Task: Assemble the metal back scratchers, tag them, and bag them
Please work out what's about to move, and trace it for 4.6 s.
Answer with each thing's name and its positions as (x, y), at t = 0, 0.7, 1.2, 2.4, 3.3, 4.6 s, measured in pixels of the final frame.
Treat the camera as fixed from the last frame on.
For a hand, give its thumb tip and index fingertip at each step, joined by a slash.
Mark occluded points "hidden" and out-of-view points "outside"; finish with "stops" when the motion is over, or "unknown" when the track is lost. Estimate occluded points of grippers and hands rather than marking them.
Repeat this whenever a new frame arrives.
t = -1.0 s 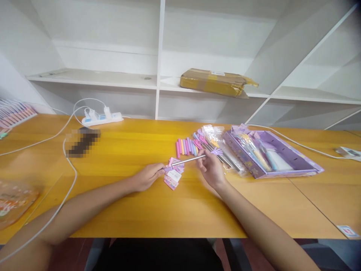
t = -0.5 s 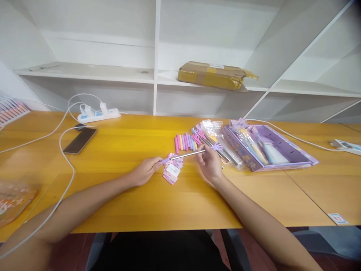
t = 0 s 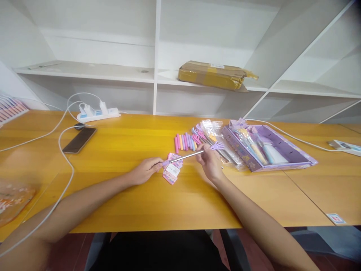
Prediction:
metal back scratcher with purple claw: (194, 154) (192, 156) (188, 157) (177, 165) (180, 167) (196, 162)
purple handle grip: (161, 165) (160, 166) (160, 165) (157, 167) hidden (117, 160)
left hand: (163, 164)/(161, 170) (163, 164)/(162, 171) (162, 164)/(164, 169) (165, 168)/(159, 175) (168, 171)/(164, 171) (118, 162)/(118, 161)
right hand: (205, 145)/(199, 151) (200, 149)/(193, 156) (196, 151)/(185, 155) (174, 164)/(166, 170) (194, 162)/(191, 165) (276, 167)/(273, 165)

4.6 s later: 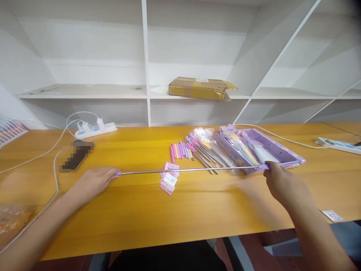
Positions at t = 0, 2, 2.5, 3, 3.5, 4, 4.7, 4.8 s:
metal back scratcher with purple claw: (192, 170) (181, 168) (194, 173) (192, 169) (167, 160) (165, 174) (181, 159) (187, 167)
purple handle grip: (115, 175) (112, 170) (116, 176) (118, 172) (151, 162) (150, 174) (111, 158) (108, 165)
left hand: (116, 176)/(116, 176) (114, 170)/(116, 169) (119, 178)/(119, 177) (118, 174)/(122, 174) (153, 163)/(150, 165) (152, 176)/(148, 177) (116, 160)/(117, 161) (110, 165)/(112, 167)
right hand: (267, 169)/(265, 167) (250, 167)/(240, 164) (275, 177)/(269, 173) (260, 168)/(257, 166) (187, 163)/(186, 162) (183, 175)/(185, 175) (246, 164)/(239, 159) (261, 171)/(255, 164)

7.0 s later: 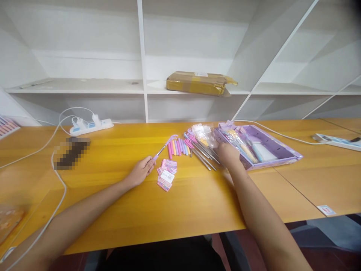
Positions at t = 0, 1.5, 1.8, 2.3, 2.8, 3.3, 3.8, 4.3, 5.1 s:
metal back scratcher with purple claw: (163, 149) (163, 151) (163, 151) (161, 150) (172, 166) (174, 159) (184, 160) (169, 166) (155, 159)
purple handle grip: (153, 160) (153, 163) (153, 162) (151, 162) (159, 180) (165, 172) hidden hidden (175, 170)
clear plastic bag: hidden (214, 143) (213, 142) (227, 140) (165, 160) (167, 181) (145, 158) (148, 157) (144, 153)
left hand: (154, 159)/(154, 166) (155, 160)/(154, 168) (155, 160)/(154, 168) (154, 160)/(156, 161) (169, 187)/(174, 179) (171, 184)/(170, 187) (146, 155)/(150, 158) (152, 158)/(155, 160) (144, 151)/(145, 153)
right hand: (215, 148)/(220, 149) (214, 146)/(214, 148) (217, 141)/(222, 147) (234, 132)/(232, 131) (174, 169)/(175, 170) (170, 163)/(170, 166) (182, 160)/(182, 167) (174, 170)/(167, 167) (183, 181)/(172, 167)

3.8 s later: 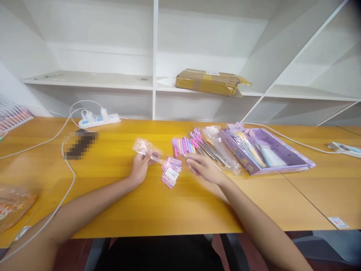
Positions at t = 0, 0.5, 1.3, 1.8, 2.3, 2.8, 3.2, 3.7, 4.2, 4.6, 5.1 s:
metal back scratcher with purple claw: (191, 159) (174, 163) (161, 156) (154, 158) (143, 156) (155, 152) (157, 151) (155, 151) (161, 151) (166, 153) (163, 159)
purple handle grip: hidden hidden (181, 168) (172, 172) (159, 171) (162, 169) (164, 168) (164, 167) (167, 169) (168, 171) (165, 173)
clear plastic bag: (151, 154) (154, 153) (150, 149) (150, 154) (147, 156) (157, 155) (158, 152) (155, 150) (161, 151) (166, 151) (162, 156)
left hand: (152, 151)/(155, 154) (158, 154)/(160, 157) (150, 147)/(151, 149) (161, 161)/(165, 164) (172, 176)/(173, 177) (164, 165)/(165, 169) (169, 169)/(165, 168) (171, 177)/(168, 166) (170, 177)/(173, 166) (169, 180)/(170, 175) (167, 188)/(166, 180)
right hand: (188, 158)/(188, 165) (180, 168)/(172, 164) (188, 179)/(178, 164) (181, 188)/(176, 167) (170, 192)/(166, 163) (174, 183)/(171, 182) (172, 177)/(172, 179) (173, 172)/(175, 173) (173, 169)/(174, 173) (171, 171)/(172, 178) (171, 172)/(168, 176)

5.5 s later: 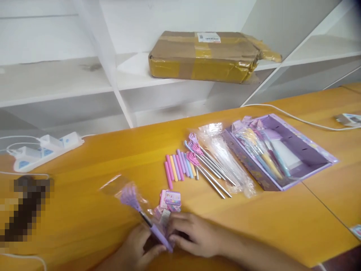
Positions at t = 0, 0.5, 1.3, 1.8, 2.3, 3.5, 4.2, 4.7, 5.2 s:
metal back scratcher with purple claw: (144, 217) (145, 219) (148, 257) outside outside outside outside outside outside
purple handle grip: (161, 238) (163, 248) outside outside outside outside outside outside outside
clear plastic bag: (141, 209) (144, 218) (152, 258) outside outside outside outside outside outside
pink and purple paper tag: (172, 197) (172, 197) (178, 200) (165, 238) (164, 210) (170, 210) (168, 216) (167, 222) (171, 219)
left hand: (167, 250)/(168, 240) (144, 224)/(149, 219) (139, 218)/(142, 209) (154, 219)/(161, 210) (164, 223)/(165, 206) (167, 227)/(171, 218) (168, 228)/(169, 212) (167, 230)/(159, 202) (174, 232)/(165, 204)
right hand: (175, 243)/(172, 246) (176, 255)/(177, 254) (176, 205)/(182, 198) (174, 244)/(171, 242) (168, 213)/(169, 211) (177, 216)/(169, 207) (175, 221)/(166, 212) (178, 227)/(170, 221) (180, 217)/(172, 217)

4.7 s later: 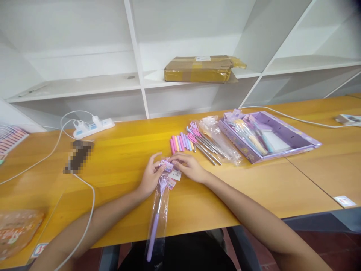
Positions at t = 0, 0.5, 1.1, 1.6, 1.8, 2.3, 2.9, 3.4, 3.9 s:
metal back scratcher with purple claw: (160, 205) (162, 201) (164, 203) (169, 181) (163, 161) (238, 113) hidden hidden hidden
purple handle grip: (152, 239) (154, 232) (157, 235) (174, 208) (178, 169) hidden hidden hidden hidden
clear plastic bag: (159, 212) (162, 207) (163, 210) (171, 188) (163, 162) (235, 105) hidden hidden hidden
pink and purple paper tag: (166, 165) (169, 164) (171, 164) (162, 150) (142, 147) (228, 82) hidden hidden hidden
pink handle grip: (172, 146) (172, 146) (172, 146) (172, 146) (172, 146) (172, 146) (172, 146) (170, 146) (155, 153)
metal back scratcher with pink claw: hidden hidden hidden hidden hidden hidden (205, 151) (202, 144) (203, 142)
left hand: (166, 166)/(163, 155) (170, 169)/(166, 158) (168, 167)/(168, 169) (166, 166)/(166, 165) (152, 154)/(153, 155) (160, 161)/(163, 166) (166, 168)/(166, 170) (172, 151)/(168, 149) (157, 159)/(155, 163)
right hand: (173, 162)/(168, 162) (175, 158)/(170, 159) (169, 167)/(169, 157) (175, 158)/(173, 153) (169, 172)/(169, 168) (235, 122)/(239, 109) (202, 145)/(206, 146) (202, 149)/(204, 150) (200, 135)/(204, 145)

